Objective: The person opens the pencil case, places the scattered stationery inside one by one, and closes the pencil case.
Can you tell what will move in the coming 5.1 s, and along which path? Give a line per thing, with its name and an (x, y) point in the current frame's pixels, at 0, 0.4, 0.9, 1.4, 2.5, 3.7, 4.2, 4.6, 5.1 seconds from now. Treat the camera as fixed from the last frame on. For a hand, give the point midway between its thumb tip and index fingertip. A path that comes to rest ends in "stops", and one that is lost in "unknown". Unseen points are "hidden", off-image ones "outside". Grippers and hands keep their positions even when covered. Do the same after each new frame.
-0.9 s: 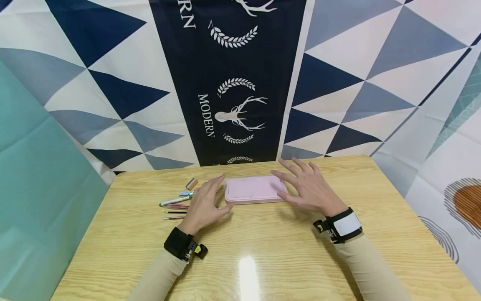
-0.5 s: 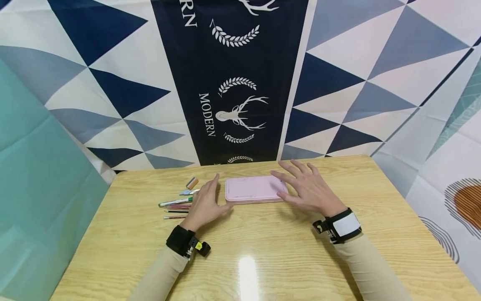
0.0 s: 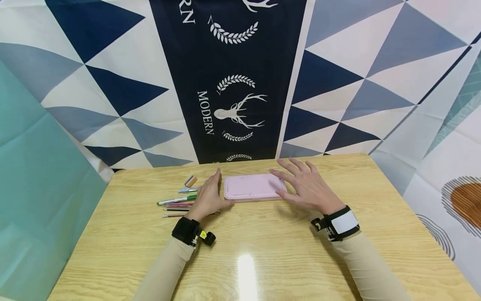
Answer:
right hand: (282, 181) (281, 182) (281, 182) (280, 182) (255, 189) (252, 187) stops

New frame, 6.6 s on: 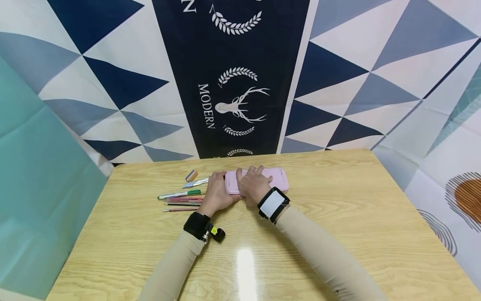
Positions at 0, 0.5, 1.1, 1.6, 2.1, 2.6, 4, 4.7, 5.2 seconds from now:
right hand: (250, 184) (250, 183) (251, 183) (254, 186) (252, 184) (252, 182) (258, 161) (258, 151) (258, 151)

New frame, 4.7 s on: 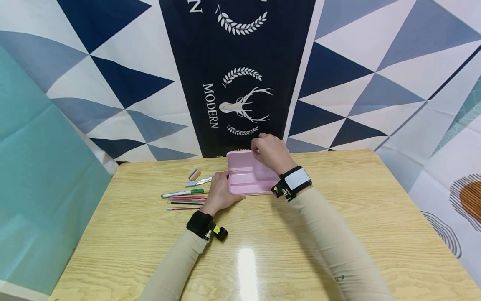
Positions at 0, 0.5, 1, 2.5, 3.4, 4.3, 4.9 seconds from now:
right hand: (262, 151) (262, 151) (262, 150) (268, 144) (282, 145) (303, 144) (299, 152)

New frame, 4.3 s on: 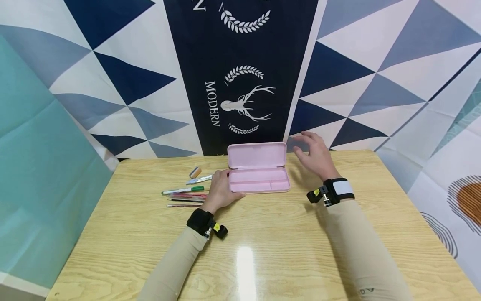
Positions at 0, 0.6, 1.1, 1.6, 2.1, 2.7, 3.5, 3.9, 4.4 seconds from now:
right hand: (303, 144) (300, 152) (295, 161) (291, 167) (290, 170) stops

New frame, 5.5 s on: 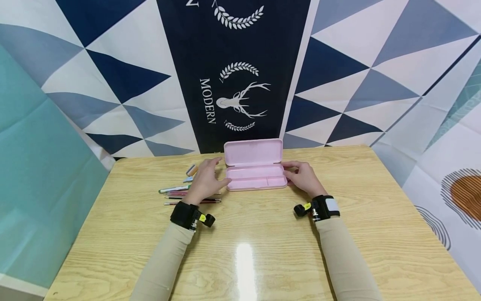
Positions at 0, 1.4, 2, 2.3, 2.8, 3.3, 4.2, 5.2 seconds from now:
white and light blue pen: (189, 179) (189, 179) (199, 177) (200, 177) (199, 177) (199, 178) (200, 178) (203, 167)
left hand: (233, 168) (199, 176) (197, 180) (195, 180) (195, 182) (194, 182) (195, 180) (197, 169)

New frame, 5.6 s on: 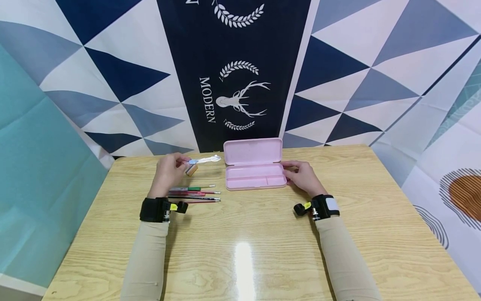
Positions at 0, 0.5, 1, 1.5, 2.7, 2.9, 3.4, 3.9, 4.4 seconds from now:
white and light blue pen: (203, 161) (203, 153) (205, 152) (212, 156) (226, 164) (229, 166) (234, 170) (238, 174) (242, 177)
left hand: (196, 162) (195, 157) (198, 156) (205, 159) (220, 166) (223, 167) (228, 170) (232, 173) (237, 176)

